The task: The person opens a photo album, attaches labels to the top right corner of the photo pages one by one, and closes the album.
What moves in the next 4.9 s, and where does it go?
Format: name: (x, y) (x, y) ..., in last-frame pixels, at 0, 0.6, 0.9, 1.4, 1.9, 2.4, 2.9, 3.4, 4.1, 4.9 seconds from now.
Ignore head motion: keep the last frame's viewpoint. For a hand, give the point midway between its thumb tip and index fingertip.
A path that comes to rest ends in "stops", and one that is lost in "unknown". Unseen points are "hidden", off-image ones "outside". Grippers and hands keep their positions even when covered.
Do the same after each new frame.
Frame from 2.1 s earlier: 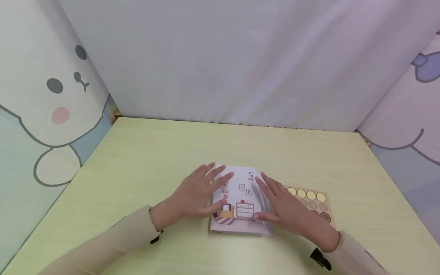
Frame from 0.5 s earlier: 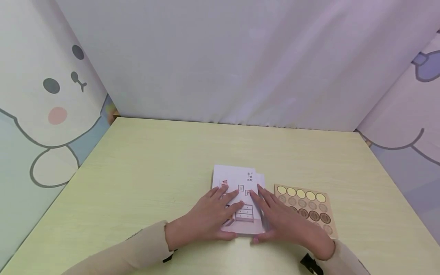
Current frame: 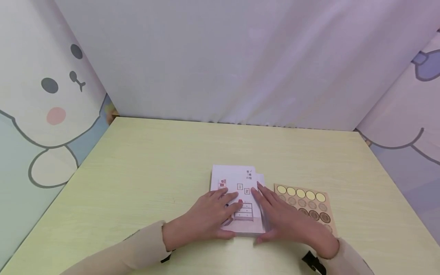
white photo album: (238, 201) (237, 199) (235, 198) (233, 200) (222, 199) (213, 198) stops
left hand: (241, 223) (237, 222) (233, 218) (210, 209) (186, 204) (167, 204) (160, 207) (162, 217) (179, 211) (225, 212)
right hand: (255, 217) (254, 206) (249, 210) (247, 211) stops

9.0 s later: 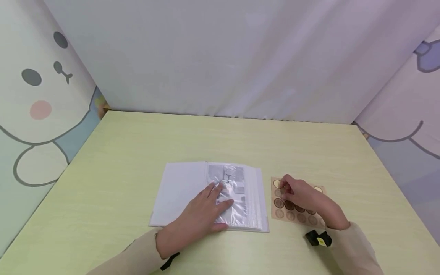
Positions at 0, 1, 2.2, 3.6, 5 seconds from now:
round tan sticker: (278, 192) (278, 191) (279, 191) (254, 174) (239, 172)
right hand: (282, 194) (285, 195) (283, 194) (260, 175) (243, 173)

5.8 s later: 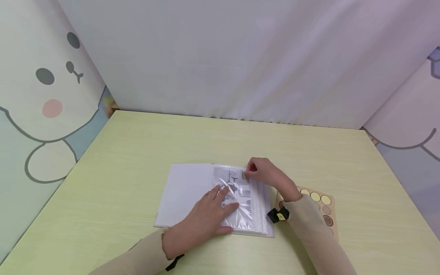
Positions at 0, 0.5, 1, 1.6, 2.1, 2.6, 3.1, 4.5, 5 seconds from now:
right hand: (248, 174) (246, 175) (247, 176) (259, 178) (255, 203) (252, 214) stops

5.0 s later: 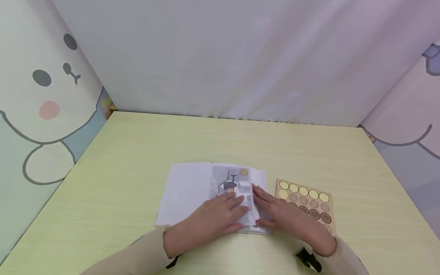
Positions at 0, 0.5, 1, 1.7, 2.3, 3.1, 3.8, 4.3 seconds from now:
left hand: (245, 221) (239, 218) (234, 217) (238, 220) (210, 209) (166, 208) (163, 221) (171, 215)
right hand: (254, 212) (253, 212) (254, 213) (248, 204) (251, 211) (250, 207) (250, 210) (251, 210)

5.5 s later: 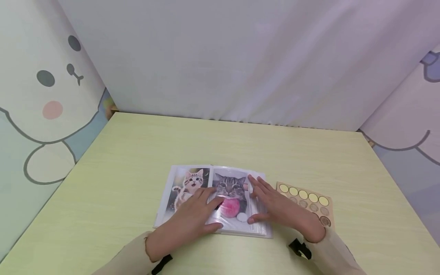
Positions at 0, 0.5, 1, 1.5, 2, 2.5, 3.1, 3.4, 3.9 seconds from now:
right hand: (249, 208) (250, 212) (276, 197) (295, 200) (298, 203) stops

